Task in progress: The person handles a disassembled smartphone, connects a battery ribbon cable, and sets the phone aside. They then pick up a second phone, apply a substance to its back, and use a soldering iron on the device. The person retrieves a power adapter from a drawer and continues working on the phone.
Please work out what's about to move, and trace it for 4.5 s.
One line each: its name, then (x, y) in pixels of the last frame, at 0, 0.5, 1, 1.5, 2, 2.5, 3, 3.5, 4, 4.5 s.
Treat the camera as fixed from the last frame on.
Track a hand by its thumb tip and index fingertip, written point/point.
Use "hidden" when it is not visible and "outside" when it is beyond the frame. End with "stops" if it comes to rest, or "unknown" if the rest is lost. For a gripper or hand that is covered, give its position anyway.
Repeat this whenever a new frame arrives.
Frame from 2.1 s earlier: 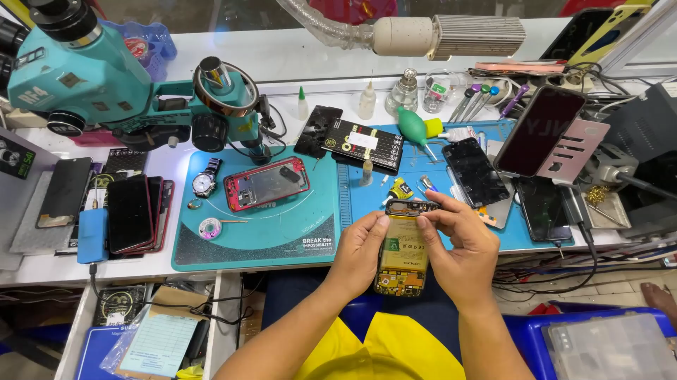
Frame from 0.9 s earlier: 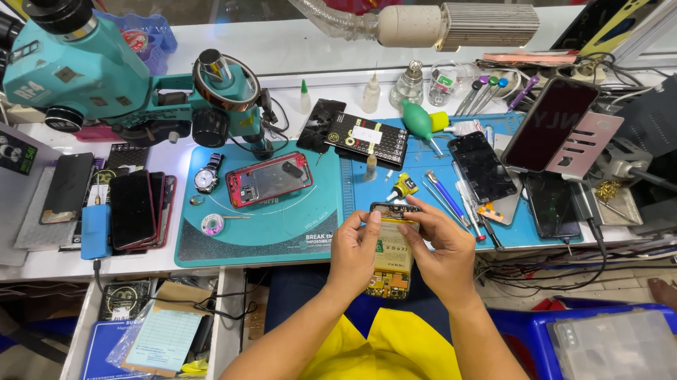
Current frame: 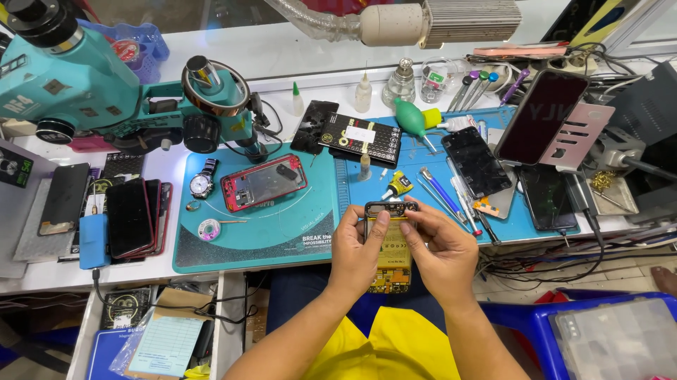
left hand: (391, 212)/(389, 222) (393, 214)/(391, 222) (399, 216)/(389, 219) (398, 216)/(388, 222) (397, 218)/(386, 221) (399, 218)/(388, 222) (400, 222)/(390, 226) stops
right hand: (404, 227)/(407, 213) (403, 226)/(406, 213) (403, 223)/(405, 213) (406, 223)/(411, 216) (406, 223)/(409, 215) (416, 223)/(429, 205) (417, 223)/(435, 205) stops

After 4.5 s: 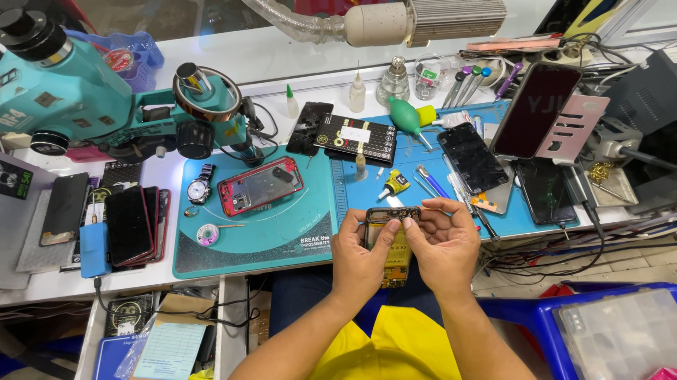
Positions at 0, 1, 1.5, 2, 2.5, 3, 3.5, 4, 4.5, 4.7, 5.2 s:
disassembled smartphone with exposed battery: (392, 247) (311, 226) (218, 248) (222, 246) (245, 238) (298, 201) (317, 195) (331, 196) stops
small black phone speaker module: (282, 175) (282, 175) (276, 172) (270, 166) (308, 183) (379, 204) (383, 204) (379, 208) stops
left hand: (397, 222)/(385, 227) (324, 230)/(300, 211) (240, 246)/(204, 235) (239, 243)/(207, 231) (264, 236)/(239, 223) (316, 213)/(293, 195) (357, 228)/(320, 195) (371, 231)/(331, 198) stops
right hand: (413, 221)/(431, 205) (345, 252)/(362, 220) (282, 177)/(293, 174) (280, 165)/(285, 169) (326, 175)/(316, 177) (400, 198)/(403, 187) (397, 200)/(403, 185) (396, 203)/(403, 190) (392, 205)/(400, 194) stops

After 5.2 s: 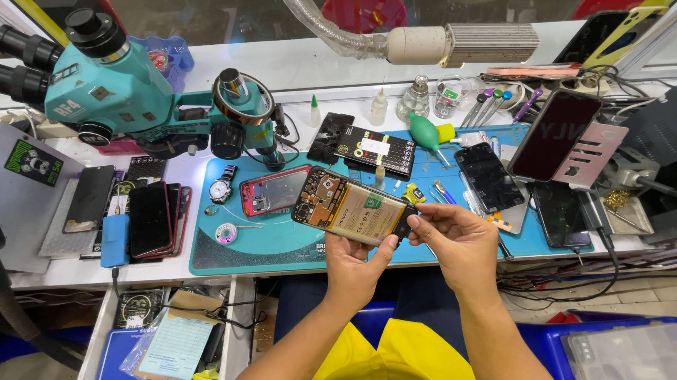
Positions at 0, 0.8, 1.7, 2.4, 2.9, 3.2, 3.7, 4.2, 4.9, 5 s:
disassembled smartphone with exposed battery: (353, 207) (353, 207) (353, 208) (369, 208) (402, 227) (404, 225) (401, 223) (375, 204) stops
small black phone speaker module: (405, 222) (404, 222) (401, 226) (417, 214) hidden hidden hidden (425, 206) (434, 225) (432, 225)
left hand: (396, 241)/(357, 209) (399, 241)/(359, 208) (400, 239)/(357, 204) (407, 242)/(365, 202) (406, 224)/(414, 214) (394, 213)/(401, 209) (397, 210)/(398, 185) (400, 236)/(382, 201) (401, 241)/(378, 198) (397, 238)/(375, 199)
right hand: (411, 220)/(419, 207) (410, 220)/(420, 209) (405, 223)/(406, 216) (420, 212)/(413, 211) (410, 227)/(410, 224) (406, 235)/(404, 220) (422, 212)/(419, 207) (428, 213)/(424, 205) (440, 230)/(435, 206) (433, 233)/(434, 208)

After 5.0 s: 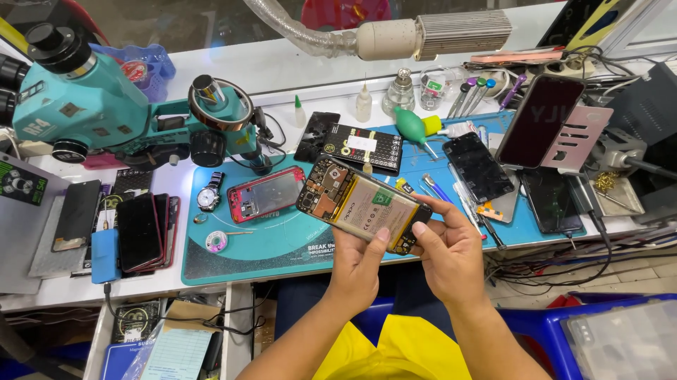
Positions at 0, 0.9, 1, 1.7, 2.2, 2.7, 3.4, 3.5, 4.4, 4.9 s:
disassembled smartphone with exposed battery: (364, 205) (362, 201) (362, 201) (362, 201) (365, 197) (363, 193) (367, 190) (361, 188) (373, 188) (372, 188)
small black phone speaker module: (420, 218) (405, 239) (405, 240) (406, 240) (408, 235) (403, 231) (404, 231) (400, 228) (404, 231) (406, 228)
left hand: (384, 234)/(361, 197) (394, 247)/(353, 193) (394, 247)/(353, 192) (395, 242)/(354, 194) (388, 240)/(354, 187) (386, 229)/(334, 182) (398, 240)/(332, 183) (391, 238)/(326, 182) (396, 241)/(341, 172) (395, 239)/(339, 170)
right hand: (422, 227)/(422, 201) (418, 229)/(402, 224) (419, 228)/(401, 224) (416, 230)/(405, 224) (414, 227)/(411, 215) (403, 228)/(407, 212) (412, 226)/(410, 210) (408, 228)/(415, 206) (412, 236)/(405, 233) (409, 236)/(396, 236)

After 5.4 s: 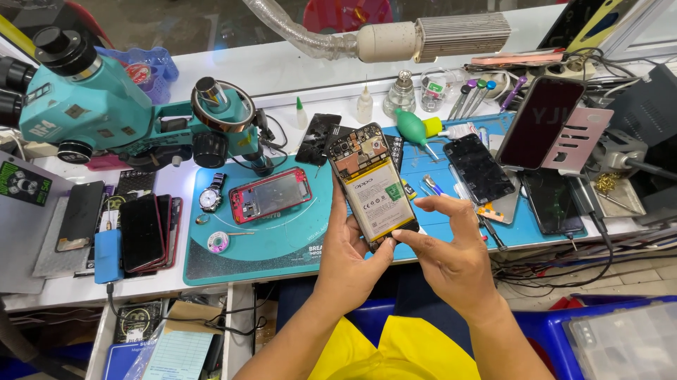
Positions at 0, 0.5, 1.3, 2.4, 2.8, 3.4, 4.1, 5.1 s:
disassembled smartphone with exposed battery: (372, 187) (372, 189) (373, 190) (378, 193) (378, 193) (367, 191) (362, 194) (356, 200)
left hand: (394, 239)/(340, 171) (395, 240)/(339, 172) (395, 241)/(342, 173) (395, 246)/(350, 171) (395, 245)/(349, 173) (385, 235)/(340, 176) (390, 233)/(349, 180) (388, 237)/(341, 191)
right hand: (410, 238)/(397, 231) (409, 239)/(396, 238) (407, 242)/(395, 236) (407, 238)/(404, 231) (410, 241)/(400, 240) (404, 240)/(393, 234) (406, 239)/(392, 234) (403, 227)/(402, 206)

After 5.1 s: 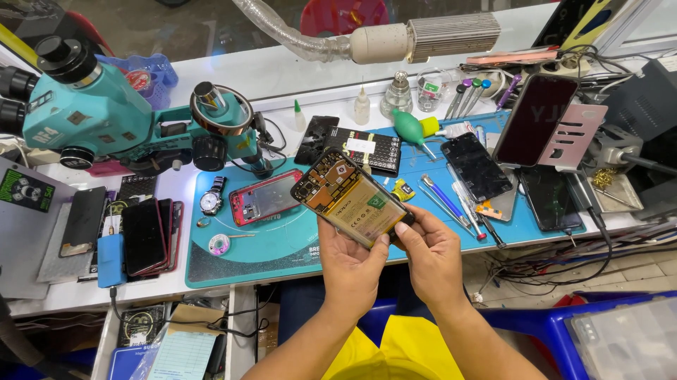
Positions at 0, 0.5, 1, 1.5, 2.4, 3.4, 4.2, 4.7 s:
disassembled smartphone with exposed battery: (353, 201) (360, 197) (391, 173) (426, 169) (425, 168) (423, 172) (373, 190) (354, 213)
small black phone speaker module: (403, 223) (402, 232) (404, 226) (410, 225) (408, 224) (409, 224) (398, 234) (378, 247)
left hand: (385, 236)/(338, 191) (385, 237)/(344, 189) (389, 225)/(371, 177) (404, 224)/(381, 185) (397, 217)/(378, 182) (399, 218)/(378, 183) (394, 236)/(372, 201) (374, 244)/(352, 218)
right hand: (401, 226)/(399, 206) (405, 226)/(396, 215) (415, 222)/(411, 211) (418, 226)/(424, 216) (416, 222)/(422, 211) (415, 223)/(421, 213) (405, 227)/(401, 219) (382, 243)/(380, 236)

